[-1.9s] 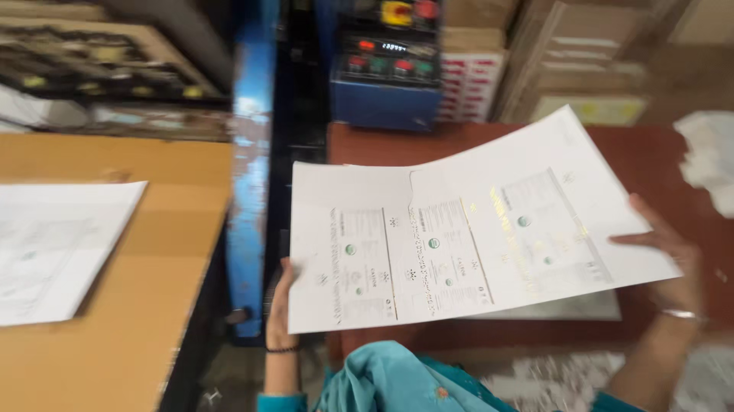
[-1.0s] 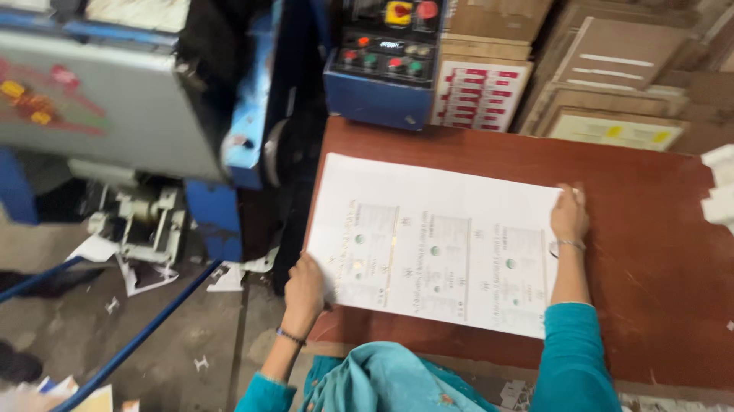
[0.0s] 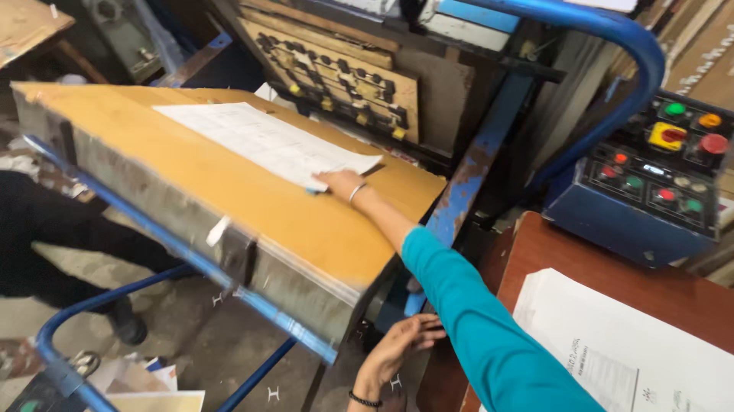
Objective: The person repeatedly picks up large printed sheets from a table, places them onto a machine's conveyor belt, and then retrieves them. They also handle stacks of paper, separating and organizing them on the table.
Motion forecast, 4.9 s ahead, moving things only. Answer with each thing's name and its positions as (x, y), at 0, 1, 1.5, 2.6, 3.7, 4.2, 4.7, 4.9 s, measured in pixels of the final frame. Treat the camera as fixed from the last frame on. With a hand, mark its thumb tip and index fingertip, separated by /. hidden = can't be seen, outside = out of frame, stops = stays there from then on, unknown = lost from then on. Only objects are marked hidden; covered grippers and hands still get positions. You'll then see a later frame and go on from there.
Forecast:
large white printed sheet: (264, 140) outside outside (637, 343) hidden hidden hidden hidden
large white printed sheet: hidden (404, 193) hidden (256, 174) outside outside (699, 366) (699, 366)
left hand: (415, 317)/(435, 317) (485, 367)/(468, 331) (492, 356)/(488, 328) (407, 330)/(420, 321) (473, 409)/(488, 353) outside/(490, 351) (447, 360)/(437, 335) (437, 348)/(430, 331)
right hand: (330, 183)/(314, 174) outside outside (326, 216)/(310, 216) outside outside (472, 136)/(474, 115) (334, 170)/(322, 154)

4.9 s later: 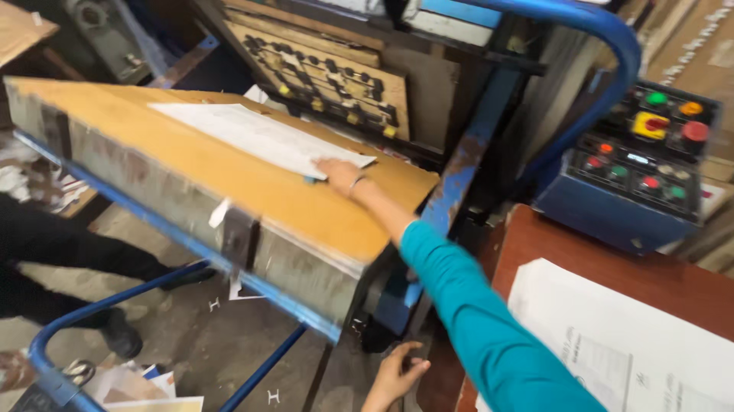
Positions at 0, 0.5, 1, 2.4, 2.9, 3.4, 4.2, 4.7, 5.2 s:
large white printed sheet: (258, 135) (589, 339) (622, 392) (622, 392) (622, 392) hidden hidden hidden hidden
large white printed sheet: hidden (239, 224) (239, 224) (287, 121) (539, 299) outside outside (655, 384) (655, 384)
large white printed sheet: hidden hidden hidden hidden (231, 221) (231, 221) hidden hidden (316, 225)
left hand: (426, 360)/(420, 343) (370, 329)/(405, 319) (498, 411)/(475, 362) (405, 371)/(401, 355) (355, 328)/(384, 313) (498, 402)/(480, 374) (478, 401)/(479, 365) (409, 384)/(398, 356) (389, 353)/(412, 344)
right hand: (326, 179)/(315, 163) outside outside (373, 170)/(363, 148) (690, 338)/(661, 314) outside outside (495, 135)/(500, 114) (412, 244)/(389, 241)

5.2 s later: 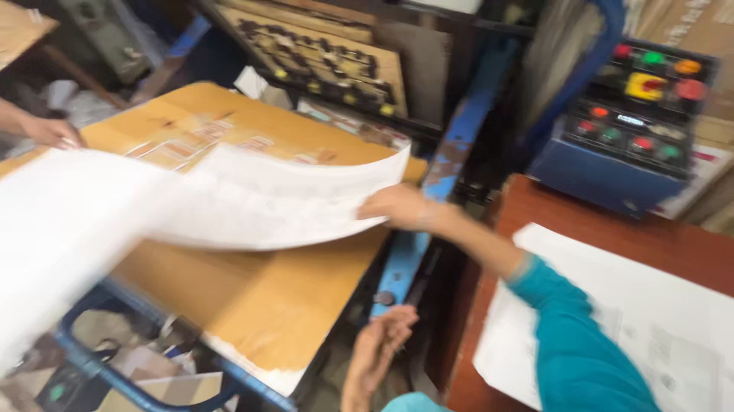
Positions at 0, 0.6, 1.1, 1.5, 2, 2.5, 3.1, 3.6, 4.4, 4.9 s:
large white printed sheet: (275, 200) (730, 396) (715, 393) (699, 392) (640, 336) (640, 336) hidden hidden hidden hidden
large white printed sheet: (57, 235) (57, 235) hidden hidden hidden (277, 210) outside (700, 384) (626, 327) (626, 327)
large white printed sheet: hidden hidden hidden hidden hidden (79, 271) (79, 271) hidden hidden (234, 178)
left hand: (375, 324)/(399, 313) (508, 312)/(495, 286) (474, 390)/(473, 323) (470, 363)/(471, 316) (417, 339)/(409, 316) (371, 323)/(391, 312) (470, 323)/(475, 306) (464, 374)/(462, 321) (442, 332)/(426, 299) (374, 314)/(397, 307)
right hand: (391, 214)/(367, 212) outside outside outside (465, 129)/(465, 112) (355, 240)/(338, 241) outside outside (533, 149)/(526, 139) (315, 217)/(303, 219)

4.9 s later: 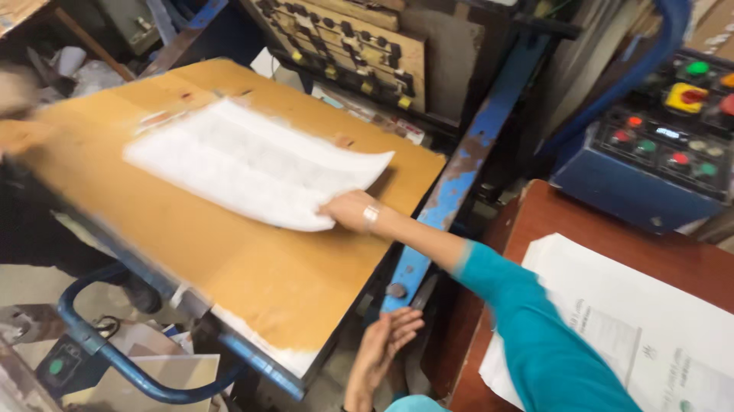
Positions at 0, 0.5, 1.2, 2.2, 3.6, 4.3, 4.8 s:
large white printed sheet: (258, 162) (698, 390) (628, 376) (615, 347) hidden hidden hidden
large white printed sheet: hidden (296, 179) hidden (294, 68) (689, 399) (647, 335) (647, 335)
left hand: (385, 316)/(408, 311) (423, 298)/(455, 301) (469, 385)/(470, 330) (398, 324)/(394, 309) (476, 387)/(480, 321) (459, 347)/(442, 302) (423, 321)/(425, 304)
right hand: (335, 210)/(321, 211) outside outside (370, 131)/(363, 103) outside (623, 181)/(615, 171) (341, 152)/(326, 148)

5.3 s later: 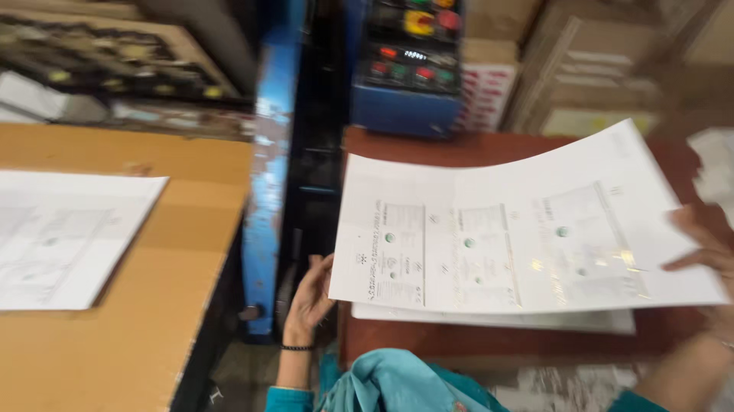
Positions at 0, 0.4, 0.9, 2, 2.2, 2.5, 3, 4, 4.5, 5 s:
large white printed sheet: (505, 235) (482, 245) (483, 252) (251, 198) (251, 198) (251, 198) hidden hidden hidden hidden
large white printed sheet: (52, 238) (52, 238) hidden outside (221, 186) (486, 209) (481, 244) (466, 225) stops
large white printed sheet: hidden hidden hidden hidden outside outside hidden hidden (4, 159) (482, 214)
left hand: (321, 262)/(342, 255) (361, 322)/(334, 265) (357, 322)/(338, 260) (267, 208)/(294, 194) (252, 229)/(281, 206) (304, 217)/(333, 204) (363, 218)/(331, 178) (358, 303)/(342, 234) (267, 258)/(274, 245) (277, 225)/(319, 221)
right hand: (674, 281)/(667, 271) (623, 232)/(637, 209) (583, 201)/(591, 185) (138, 174)/(126, 178) (331, 141)/(302, 145) (659, 219)/(649, 212) (619, 252)/(620, 233) (441, 125)/(434, 119) (130, 182)/(109, 184) (697, 270)/(678, 244)

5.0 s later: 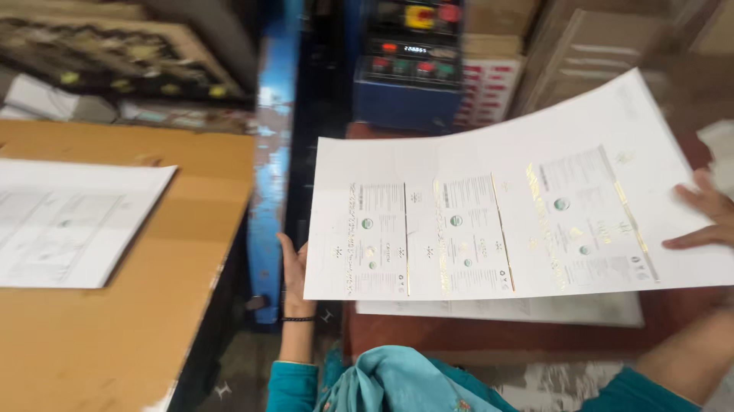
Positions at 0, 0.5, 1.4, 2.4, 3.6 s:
large white printed sheet: (493, 217) (489, 245) (489, 245) (489, 245) hidden
large white printed sheet: (57, 221) hidden hidden (498, 206) (499, 242)
left hand: (288, 237)/(329, 230) (364, 326)/(329, 266) (370, 295)/(350, 249) (301, 244)/(340, 235) (359, 285)/(347, 259)
right hand: (713, 264)/(693, 239) (614, 225)/(625, 198) (476, 125)/(473, 119) (680, 227)/(666, 201) (556, 183)/(570, 158)

